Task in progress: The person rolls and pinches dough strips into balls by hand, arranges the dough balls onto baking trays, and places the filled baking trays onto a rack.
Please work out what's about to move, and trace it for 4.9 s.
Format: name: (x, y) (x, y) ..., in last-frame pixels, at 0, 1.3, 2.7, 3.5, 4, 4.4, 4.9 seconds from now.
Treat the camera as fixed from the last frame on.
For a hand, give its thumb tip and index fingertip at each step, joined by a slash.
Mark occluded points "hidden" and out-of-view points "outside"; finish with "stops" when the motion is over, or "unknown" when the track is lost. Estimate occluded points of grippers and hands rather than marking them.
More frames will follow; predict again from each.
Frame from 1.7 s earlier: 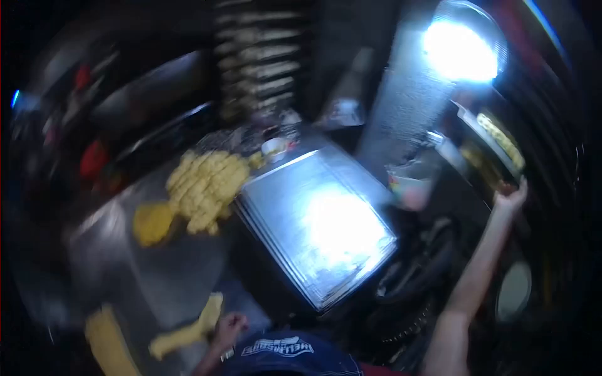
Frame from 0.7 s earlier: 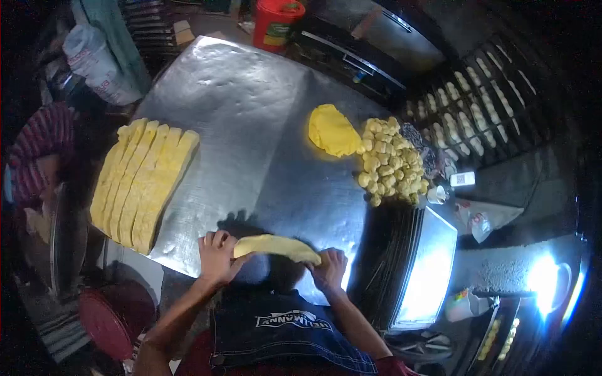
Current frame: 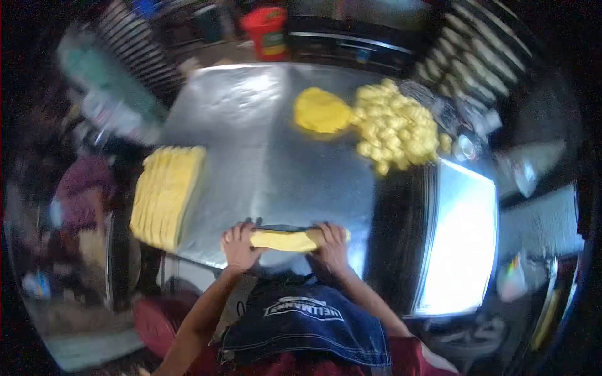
long dough strip: (285, 241) (264, 244) (265, 245) (257, 240) (274, 242) (255, 241) (255, 241)
small dough ball: hidden hidden hidden (379, 224) (470, 194) stops
left hand: (269, 247)/(253, 226) (335, 246)/(338, 242) (341, 248)/(347, 210) (334, 230)/(329, 227) (326, 250)/(338, 217) (317, 245)/(320, 235) (320, 235)/(312, 227)
right hand: (311, 252)/(314, 229) (332, 243)/(340, 226) (332, 242)/(332, 233) (376, 232)/(381, 228) (474, 186)/(483, 194) (314, 241)/(316, 230) (327, 232)/(335, 233)

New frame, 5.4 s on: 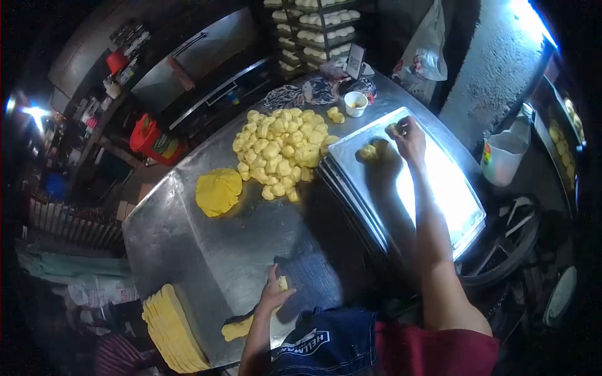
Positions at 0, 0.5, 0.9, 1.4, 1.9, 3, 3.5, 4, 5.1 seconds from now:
long dough strip: (252, 321) (239, 332) (238, 333) (255, 319) (224, 323) (237, 330) (248, 318) (260, 316) (263, 327)
small dough ball: (399, 129) (393, 141) stops
small dough ball: hidden hidden (271, 273) (361, 166) (363, 158) stops
left hand: (295, 289)/(273, 264) (283, 299)/(255, 274) (278, 289)/(273, 286) (296, 292)/(285, 277) (254, 337)/(249, 325) (252, 329)/(230, 317) (253, 294)/(234, 284) (276, 315)/(265, 296) (309, 300)/(289, 277)
right hand: (389, 128)/(401, 122) (276, 303)/(271, 295) (255, 290)/(269, 281) (358, 180)/(357, 166) (370, 150)/(376, 142) (268, 305)/(254, 293) (284, 301)/(274, 282) (312, 298)/(306, 284) (304, 276)/(303, 265)

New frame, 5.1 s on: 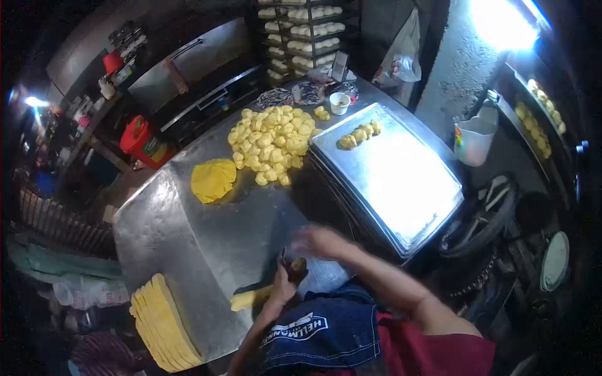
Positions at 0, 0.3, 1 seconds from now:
long dough strip: (262, 295) (250, 304) (268, 282)
small dough ball: hidden (285, 267) (346, 150)
left hand: (305, 272)/(285, 250) (289, 274)/(292, 262) (300, 261)/(277, 243)
right hand: (300, 242)/(299, 234) (282, 275)/(282, 268) (346, 157)/(343, 146)

